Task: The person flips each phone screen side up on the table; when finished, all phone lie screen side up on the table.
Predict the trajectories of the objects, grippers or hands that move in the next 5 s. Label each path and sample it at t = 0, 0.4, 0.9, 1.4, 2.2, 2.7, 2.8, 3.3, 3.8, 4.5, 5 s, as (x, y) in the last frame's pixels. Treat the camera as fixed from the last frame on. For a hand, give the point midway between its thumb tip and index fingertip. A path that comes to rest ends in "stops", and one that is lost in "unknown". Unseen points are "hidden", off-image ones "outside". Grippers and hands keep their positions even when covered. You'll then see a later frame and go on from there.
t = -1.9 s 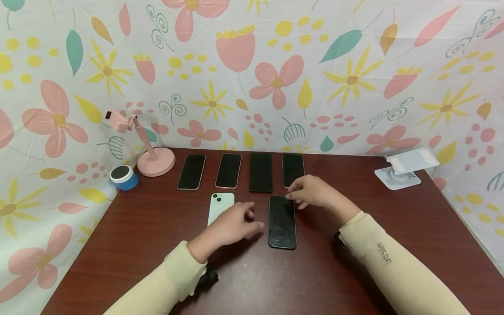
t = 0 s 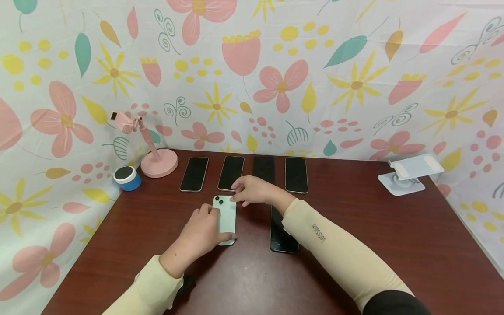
left hand: (234, 226) (236, 234) (235, 234) (234, 234) (235, 235) (235, 236) (235, 237) (234, 237) (233, 234) (232, 222) (233, 216)

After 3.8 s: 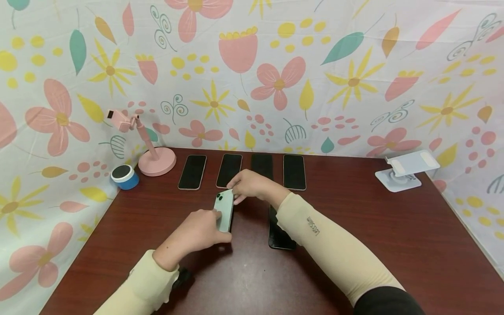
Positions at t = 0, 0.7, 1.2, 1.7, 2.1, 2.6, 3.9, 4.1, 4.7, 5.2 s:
left hand: (232, 232) (230, 220) (232, 213) (230, 213) (229, 212) (229, 211) (223, 207) (219, 207) (218, 209) (219, 213)

